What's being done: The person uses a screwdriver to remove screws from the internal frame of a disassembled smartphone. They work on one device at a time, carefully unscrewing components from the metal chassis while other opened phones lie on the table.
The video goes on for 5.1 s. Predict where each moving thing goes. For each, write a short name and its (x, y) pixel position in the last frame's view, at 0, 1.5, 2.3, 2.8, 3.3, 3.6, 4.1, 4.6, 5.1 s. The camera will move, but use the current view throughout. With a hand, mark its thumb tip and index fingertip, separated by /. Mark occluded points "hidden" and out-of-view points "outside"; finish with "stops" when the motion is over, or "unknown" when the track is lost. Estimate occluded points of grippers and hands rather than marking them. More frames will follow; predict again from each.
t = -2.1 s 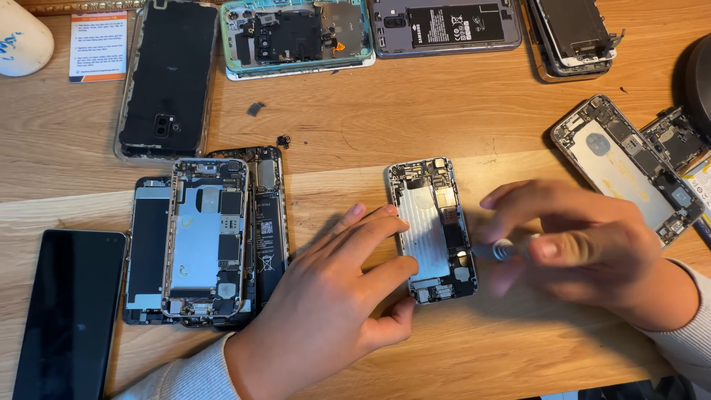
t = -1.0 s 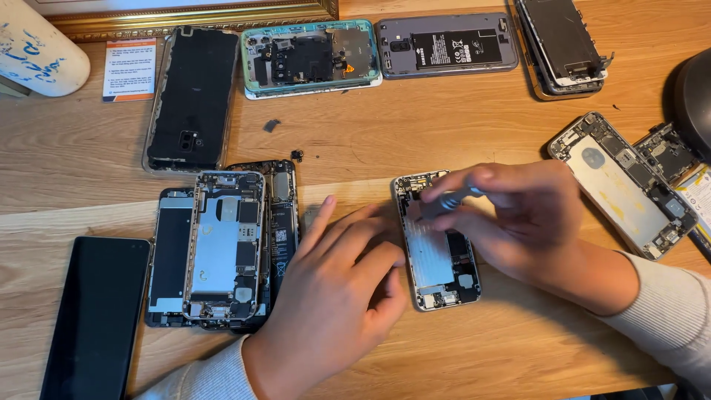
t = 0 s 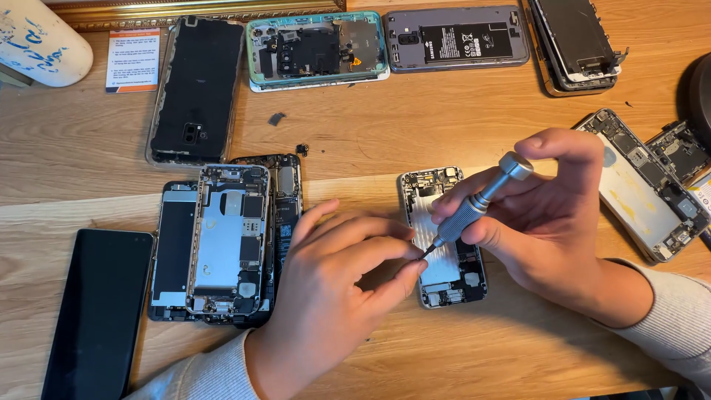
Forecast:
gray precision screwdriver: (475, 204) (486, 218) (527, 237) (535, 208) (533, 206) (524, 220) (520, 219) (519, 228) (517, 232)
left hand: (421, 266)/(409, 258) (421, 269)/(416, 255) (439, 311)/(464, 281) (439, 318)/(467, 278) (444, 335)/(471, 291) stops
right hand: (475, 233)/(525, 164) (477, 246)/(550, 189) (532, 256)/(568, 221) (526, 216)/(593, 187) (522, 219)/(591, 187) (521, 242)/(563, 200) (515, 243)/(555, 197) (516, 251)/(551, 214) (502, 257)/(548, 226)

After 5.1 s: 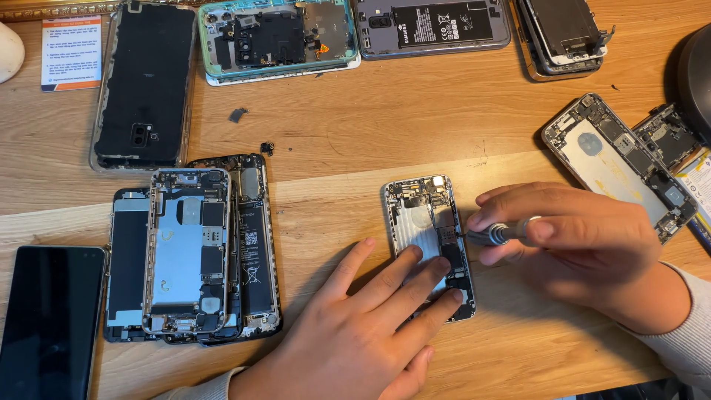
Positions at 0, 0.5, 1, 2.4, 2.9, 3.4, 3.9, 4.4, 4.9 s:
gray precision screwdriver: (499, 233) (549, 244) (533, 281) (528, 281) (544, 226) (474, 179) (431, 168) (427, 171) (418, 183)
silver phone chassis with ribbed battery bay: (429, 250) (428, 252) (428, 252) (428, 252) (431, 253) (440, 265) stops
left hand: (428, 347)/(454, 297) (442, 313)/(442, 279) (449, 298)/(435, 292) (446, 294)/(436, 292) (395, 291)/(414, 288) (408, 308)/(408, 308) (404, 301)/(405, 303) stops
right hand: (484, 259)/(531, 228) (534, 262)/(614, 214) (520, 289)/(629, 269) (519, 288)/(621, 266) (531, 253)/(637, 209) (463, 205)/(536, 153) (427, 194)/(467, 142) (421, 196)/(461, 144) (425, 203)/(439, 163)

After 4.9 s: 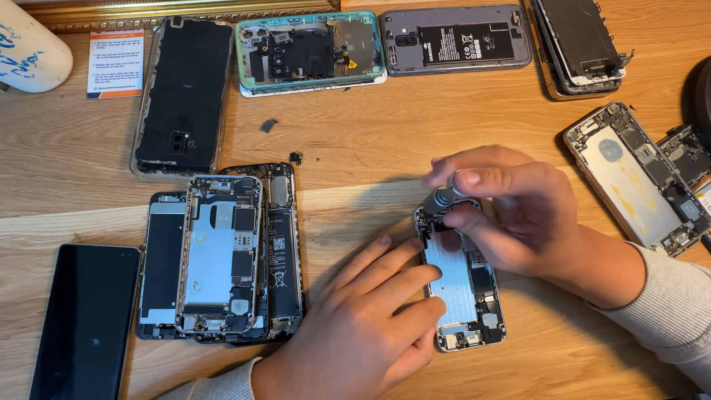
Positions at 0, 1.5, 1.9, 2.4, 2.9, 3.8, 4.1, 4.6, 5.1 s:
gray precision screwdriver: (446, 197) (459, 193) (492, 255) (481, 277) (500, 278) (498, 279) (506, 270) (491, 199) (470, 203)
left hand: (431, 310)/(428, 314) (433, 313)/(426, 314) (414, 311)/(430, 302) (422, 303)/(425, 293) (441, 309)/(440, 302) (445, 309)/(441, 306) (438, 311)/(442, 296) (426, 324)/(432, 311) (424, 321)/(428, 310)
right hand: (451, 216)/(468, 180) (453, 207)/(489, 171) (492, 287)/(525, 233) (485, 306)/(506, 266) (502, 309)/(561, 254) (501, 312)/(557, 255) (505, 301)/(569, 242) (491, 211)/(534, 176) (477, 211)/(497, 190)

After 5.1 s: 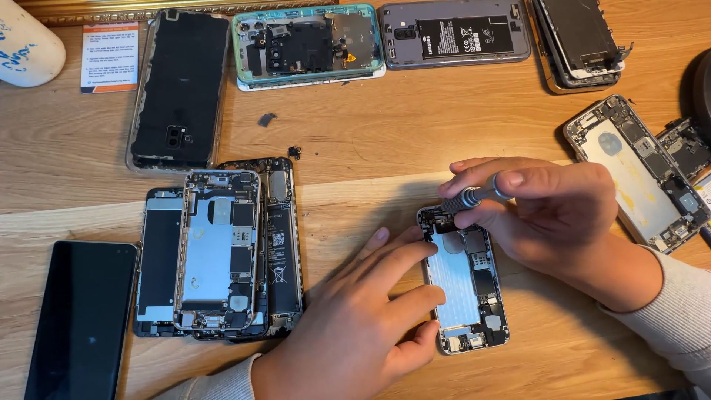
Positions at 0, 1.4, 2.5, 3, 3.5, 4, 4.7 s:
gray precision screwdriver: (471, 197) (468, 198) (466, 197) (467, 191) (510, 143) (532, 152) (561, 161)
left hand: (425, 317)/(429, 306) (426, 316)/(428, 306) (428, 316)/(430, 306) (427, 322)/(433, 307) (374, 319)/(395, 298) outside/(68, 388) (130, 388)/(34, 384)
right hand: (477, 206)/(498, 183) (468, 207)/(493, 182) (458, 245)/(502, 189) (459, 215)/(513, 168) (499, 166)/(557, 93) (520, 175)/(583, 100) (547, 182)/(622, 107)

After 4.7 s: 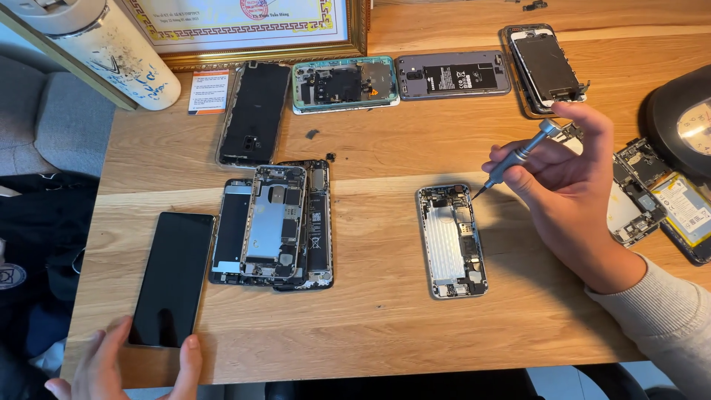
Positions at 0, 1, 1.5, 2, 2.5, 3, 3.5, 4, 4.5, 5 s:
gray precision screwdriver: (518, 156) (696, 370) (629, 353) (589, 343) (563, 337) (490, 336) (511, 266) (570, 239) (595, 234) (614, 242)
silver phone chassis with ribbed battery bay: (452, 241) (452, 241) (452, 241) (452, 241) (452, 241) (452, 241) (478, 250) (531, 222) (550, 215) (557, 216)
rose-gold phone chassis with smooth battery bay: (274, 221) (274, 221) (274, 221) (274, 221) (274, 221) (273, 221) (263, 223) (314, 248) (446, 246) (444, 227)
left hand: (194, 333)/(128, 322) (240, 338)/(225, 339) (406, 343)/(391, 299) (405, 357)/(387, 307) (410, 352)/(389, 316) (302, 249)/(230, 199) (281, 243)/(236, 205) (332, 282)/(293, 236) (472, 277)/(440, 228) (482, 244)/(443, 194)
right hand: (510, 171)/(553, 118) (623, 327)/(619, 304) unknown

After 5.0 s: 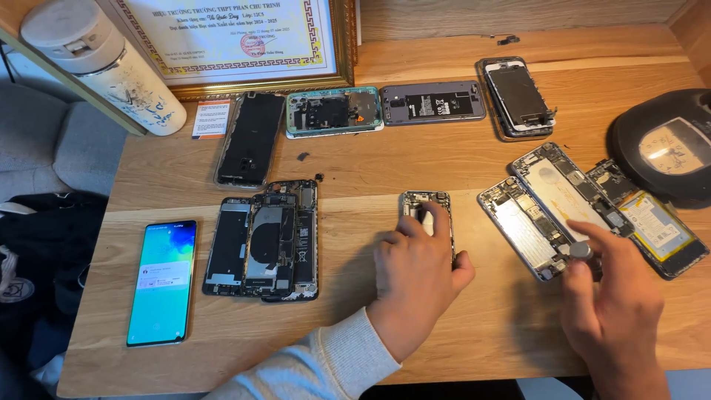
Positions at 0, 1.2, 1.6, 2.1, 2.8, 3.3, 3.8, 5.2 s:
gray precision screwdriver: (579, 251) (539, 330) (497, 313) (526, 313) (473, 186) (469, 200) (466, 186) (465, 196)
rose-gold phone chassis with smooth battery bay: (427, 239) (433, 236) (438, 248) (436, 254) (439, 250) (434, 248) stops
left hand: (461, 255)/(423, 208) (404, 280)/(431, 258) (417, 288)/(436, 265) (423, 311)/(439, 283) (424, 313)/(439, 282) (424, 304)/(436, 278) (419, 306)/(429, 286) (421, 299)/(425, 282)
right hand: (573, 258)/(575, 226) (522, 354)/(593, 315) (491, 336)/(529, 290) (515, 332)/(555, 306) (472, 205)/(491, 153) (466, 221)/(492, 175) (465, 205)/(482, 169) (472, 213)/(483, 184)

